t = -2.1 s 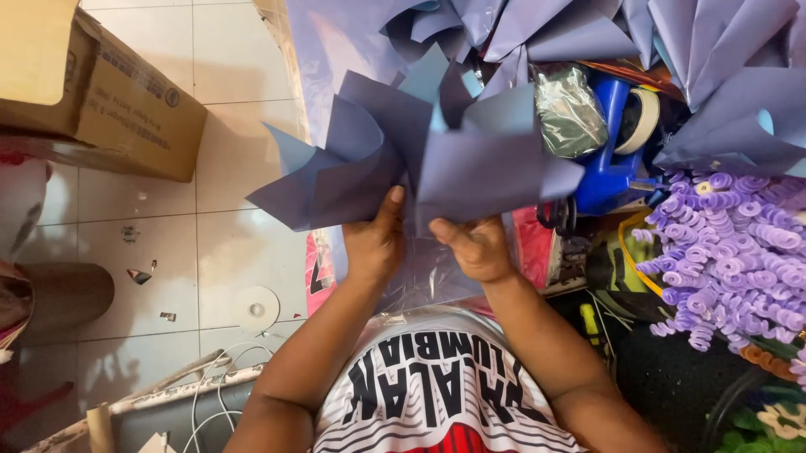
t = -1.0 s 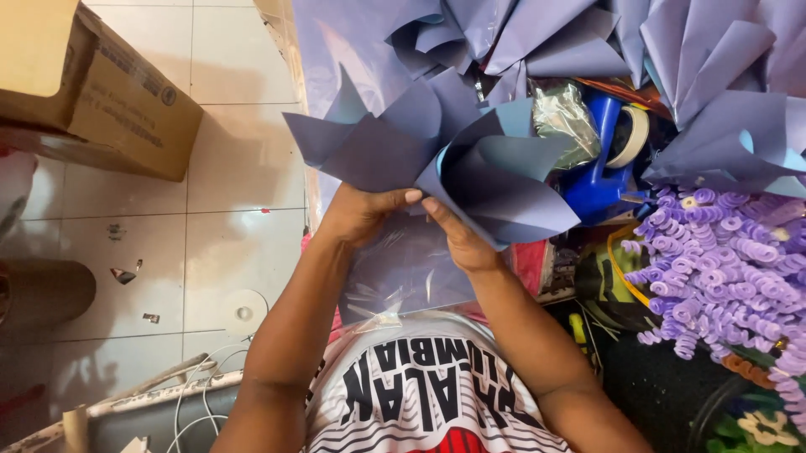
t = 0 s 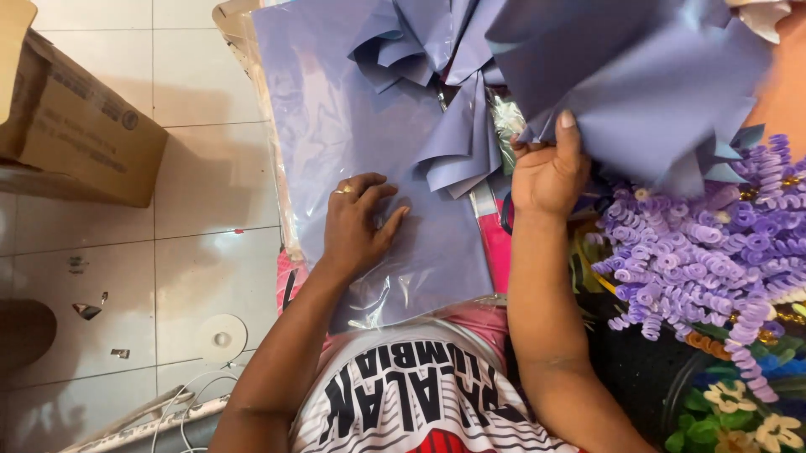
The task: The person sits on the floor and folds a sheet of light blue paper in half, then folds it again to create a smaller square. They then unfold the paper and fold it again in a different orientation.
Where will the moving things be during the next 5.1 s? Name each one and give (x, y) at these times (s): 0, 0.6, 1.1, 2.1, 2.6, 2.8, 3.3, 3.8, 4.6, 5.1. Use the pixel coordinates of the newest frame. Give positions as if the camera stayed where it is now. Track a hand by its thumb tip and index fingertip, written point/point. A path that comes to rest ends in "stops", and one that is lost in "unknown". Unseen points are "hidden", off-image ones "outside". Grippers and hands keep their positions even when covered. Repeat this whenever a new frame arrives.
bunch of folded purple and blue paper cones: (623, 88) (549, 96) (367, 174) (407, 160) (367, 197) (357, 186) (373, 173) (424, 185) (646, 62) (646, 62)
folded purple and blue paper cone: hidden hidden hidden hidden hidden hidden hidden hidden (432, 155) (653, 40)
left hand: (406, 208)/(394, 194) (406, 213)/(398, 202) (452, 253)/(429, 206) (395, 192)/(392, 215) (415, 305)/(430, 283) (408, 267)/(416, 249) (393, 209)/(395, 211) (424, 220)/(406, 205) (431, 237)/(399, 179) (422, 229)/(402, 185)
right hand: (570, 116)/(557, 113) (513, 144)/(544, 118) (448, 256)/(412, 191) (411, 201)/(406, 189) (415, 201)/(416, 193) (424, 259)/(395, 193) (409, 226)/(406, 217) (474, 176)/(481, 162) (462, 178)/(477, 151) (654, 63)/(650, 61)

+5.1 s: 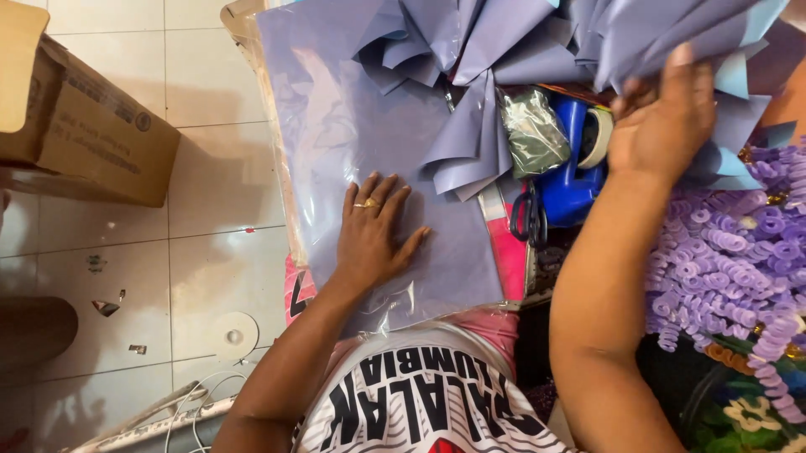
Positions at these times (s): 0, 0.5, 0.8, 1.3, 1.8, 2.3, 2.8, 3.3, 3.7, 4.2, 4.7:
folded purple and blue paper cone: (674, 35) (608, 8) (608, 8) (608, 8) hidden hidden hidden hidden hidden hidden hidden
folded purple and blue paper cone: (469, 145) (469, 145) (469, 145) (438, 153) outside hidden hidden hidden hidden hidden hidden
folded purple and blue paper cone: (398, 55) (398, 55) (398, 55) (398, 55) (398, 55) (398, 55) (398, 55) (466, 8) (556, 173) (646, 176) (717, 127)
left hand: (429, 233)/(408, 189) (428, 232)/(413, 201) (427, 231)/(412, 202) (427, 233)/(413, 207) (427, 231)/(412, 205) (385, 153)/(351, 102) (394, 20)/(366, 5) (443, 40)/outside (529, 233)/(569, 177) (451, 173)/(449, 134) (468, 226)/(463, 154)
right hand: (675, 59)/(670, 57) (475, 156)/(507, 123) (469, 153)/(516, 101) (473, 162)/(476, 132) (729, 19)/outside (527, 236)/(540, 207) (520, 260)/(531, 233) (515, 239)/(535, 202) (564, 231)/(554, 178) (641, 202)/(676, 155) unknown

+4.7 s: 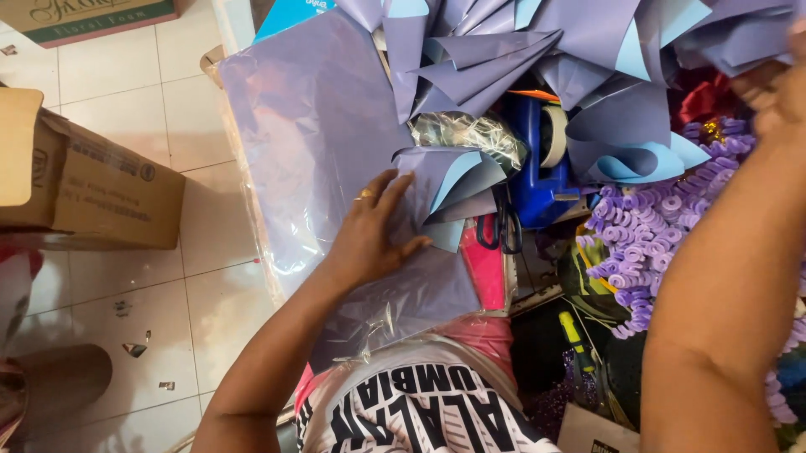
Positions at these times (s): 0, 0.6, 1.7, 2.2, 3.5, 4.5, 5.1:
folded purple and blue paper cone: (641, 120) (728, 49) (728, 49) (728, 49) (728, 49) hidden hidden
folded purple and blue paper cone: (447, 189) (443, 200) (788, 10) outside outside hidden hidden
folded purple and blue paper cone: (405, 53) (405, 53) (405, 53) (405, 53) (488, 63) outside hidden
folded purple and blue paper cone: hidden hidden hidden hidden hidden (398, 85) (351, 31)
left hand: (428, 241)/(411, 171) (412, 190)/(416, 181) (387, 238)/(387, 226) (401, 95)/(361, 58) (424, 105)/(401, 34) (438, 129)/(378, 71) (319, 88)/(315, 64)

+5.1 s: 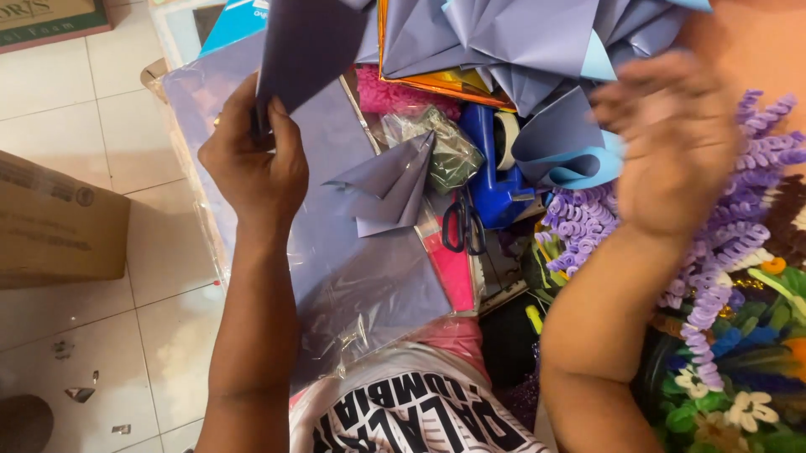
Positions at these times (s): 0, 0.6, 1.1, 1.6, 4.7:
folded purple and blue paper cone: (388, 186) (404, 180) (403, 168) (673, 15) hidden
folded purple and blue paper cone: (306, 48) outside hidden hidden hidden
folded shiny orange foil sheets: (441, 84) (441, 84) (441, 84) (441, 84) (168, 260)
left hand: (277, 105)/(271, 81) (425, 227)/(390, 150) (371, 196)/(386, 170) (369, 75)/(358, 49) (201, 323)/(198, 338)
right hand: (647, 103)/(654, 73) outside (518, 169)/(534, 149) (640, 21)/(665, 38) (483, 182)/(496, 157)

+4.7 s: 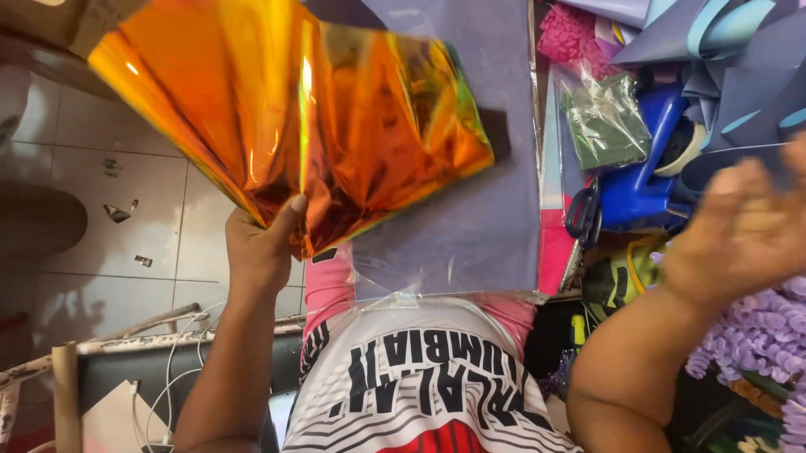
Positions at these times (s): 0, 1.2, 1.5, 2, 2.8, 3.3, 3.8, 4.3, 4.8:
folded shiny orange foil sheets: (302, 120) (376, 127) (370, 118) (273, 100) (404, 144) (242, 76) (379, 145) (394, 138) (378, 148)
left hand: (306, 197)/(295, 210) (372, 214)/(359, 200) (359, 203)/(351, 188) (321, 204)/(313, 177) (405, 248)/(427, 204) (313, 181)/(275, 157) (387, 244)/(374, 224) (449, 225)/(447, 185) (452, 219)/(438, 158)
right hand: (706, 174)/(745, 153) (445, 239)/(452, 207) (549, 211)/(578, 188) (474, 249)/(490, 193) (472, 230)/(452, 219) (478, 238)/(488, 183) (461, 218)/(495, 170) (457, 224)/(474, 181) (532, 124)/(552, 99)

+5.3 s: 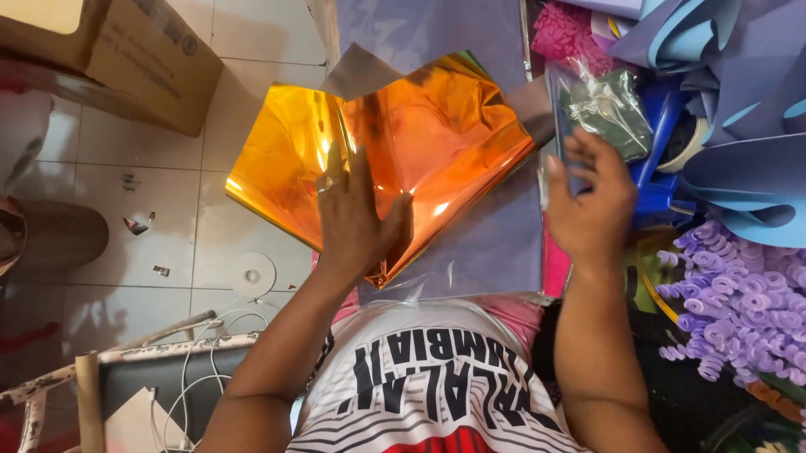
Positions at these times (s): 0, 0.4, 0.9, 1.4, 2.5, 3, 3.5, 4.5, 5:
folded shiny orange foil sheets: (384, 157) (385, 159) (385, 159) (374, 158) (719, 18) hidden hidden outside outside
left hand: (407, 198)/(364, 144) (405, 189)/(376, 152) (277, 193)/(230, 186) (276, 200)/(281, 180) (369, 138)/(364, 107) (364, 203)/(330, 166) (357, 188)/(341, 165) (381, 165)/(365, 144) (390, 160)/(347, 114)
right hand: (554, 158)/(579, 133) (654, 157)/(707, 134) (718, 4)/outside outside outside unknown

